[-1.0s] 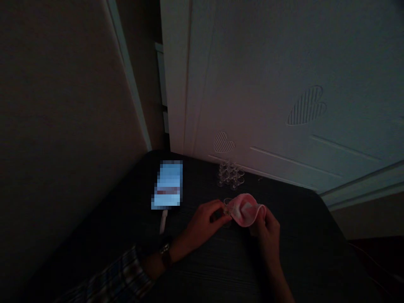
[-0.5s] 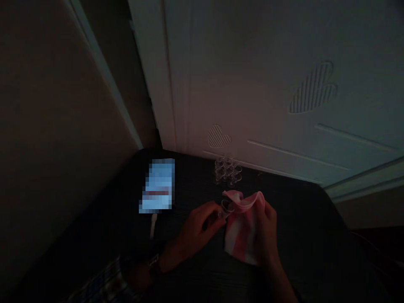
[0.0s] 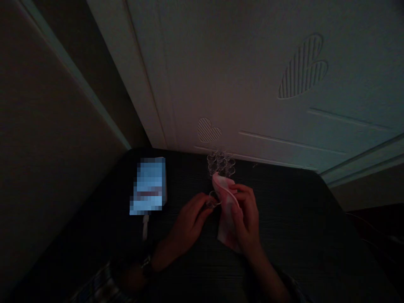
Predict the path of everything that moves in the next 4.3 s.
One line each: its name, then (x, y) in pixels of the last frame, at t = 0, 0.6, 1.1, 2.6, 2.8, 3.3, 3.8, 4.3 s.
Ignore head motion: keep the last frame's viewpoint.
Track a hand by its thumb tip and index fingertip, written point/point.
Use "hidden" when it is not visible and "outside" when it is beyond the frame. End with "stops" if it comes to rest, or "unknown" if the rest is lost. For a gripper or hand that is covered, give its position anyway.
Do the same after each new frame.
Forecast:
pink and white striped cloth: (229, 215) (229, 217) (226, 218) (225, 219) (225, 219) (228, 223) (228, 220) (229, 224)
left hand: (211, 208)/(217, 204) (214, 209)/(216, 205) (214, 208)/(215, 204) (216, 208)/(219, 203) (213, 206)/(210, 196) (212, 207)/(210, 209) (212, 208)/(212, 208) (213, 213)/(214, 208)
right hand: (236, 206)/(229, 202) (230, 201)/(230, 193) (227, 203)/(227, 191) (221, 207)/(221, 194) (224, 204)/(226, 191) (226, 203)/(228, 194) stops

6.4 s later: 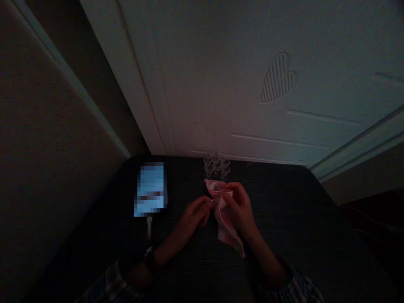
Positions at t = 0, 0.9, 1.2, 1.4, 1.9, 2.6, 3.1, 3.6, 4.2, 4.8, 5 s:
left hand: (212, 202)/(214, 209) (210, 201)/(211, 199) (211, 202)/(212, 200) (209, 201)/(210, 196) (209, 202)/(211, 195) (207, 198)/(211, 201) (206, 200)/(208, 194) (205, 201)/(209, 194) (211, 205)/(211, 199) (211, 204)/(207, 213) (209, 201)/(207, 206)
right hand: (226, 195)/(226, 189) (232, 189)/(223, 183) (228, 191)/(222, 183) (224, 194)/(221, 186) (222, 196)/(224, 199) (221, 199)/(223, 202) (223, 196)/(226, 199) (221, 199)/(224, 201) (220, 200)/(222, 203) stops

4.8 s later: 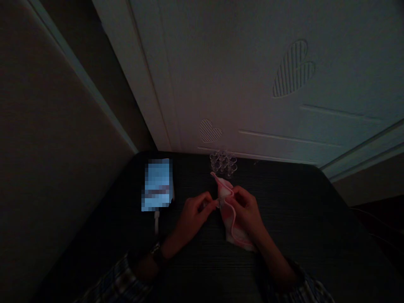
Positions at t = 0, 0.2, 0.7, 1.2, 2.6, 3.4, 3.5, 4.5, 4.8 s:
small clear stemmed glass: (217, 203) (217, 201) (218, 197) stops
left hand: (218, 201)/(213, 210) (216, 198)/(214, 203) (219, 202)/(217, 196) (216, 200)/(216, 191) (214, 196)/(217, 192) (216, 199)/(216, 201) (215, 198)/(214, 206) (215, 199)/(219, 200) (218, 201)/(219, 189)
right hand: (226, 198)/(229, 201) (225, 198)/(227, 201) (230, 194)/(233, 198) (231, 192)/(233, 196) stops

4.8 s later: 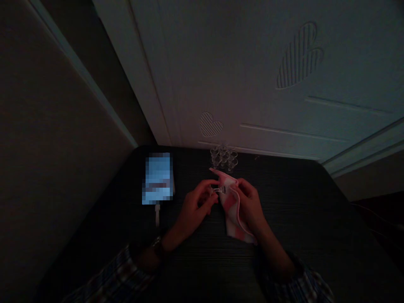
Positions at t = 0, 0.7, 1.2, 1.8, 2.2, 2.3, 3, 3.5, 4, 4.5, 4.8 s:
left hand: (219, 195)/(220, 184) (213, 191)/(217, 195) (216, 193)/(219, 183) (214, 190)/(218, 189) (214, 188)/(217, 182) (216, 190)/(217, 180) (215, 192)/(216, 193) (216, 192)/(219, 188) (215, 191)/(216, 177) (217, 193)/(220, 187) (218, 196)/(220, 188)

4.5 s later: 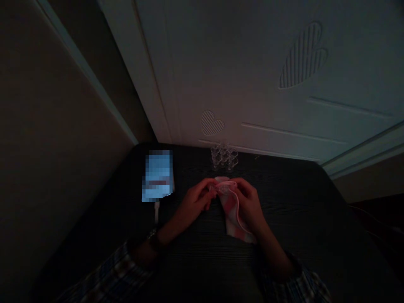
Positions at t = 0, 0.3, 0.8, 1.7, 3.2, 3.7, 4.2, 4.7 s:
pink and white striped cloth: (234, 210) (234, 209) (236, 210) (235, 213) (227, 215) (227, 213) (225, 210) (229, 209)
left hand: (217, 191)/(220, 185) (218, 195)/(220, 187) (221, 197)/(221, 191) (219, 196)/(219, 191) (216, 193)/(216, 183) (212, 186)/(214, 180) (210, 185)/(213, 178) (216, 191)/(217, 186)
right hand: (232, 186)/(228, 184) (234, 185)/(231, 184) (238, 182)/(237, 186) (231, 189)/(229, 189) (234, 188)/(233, 186) (233, 191)/(231, 187) (232, 190)/(227, 186) (234, 189)/(231, 186)

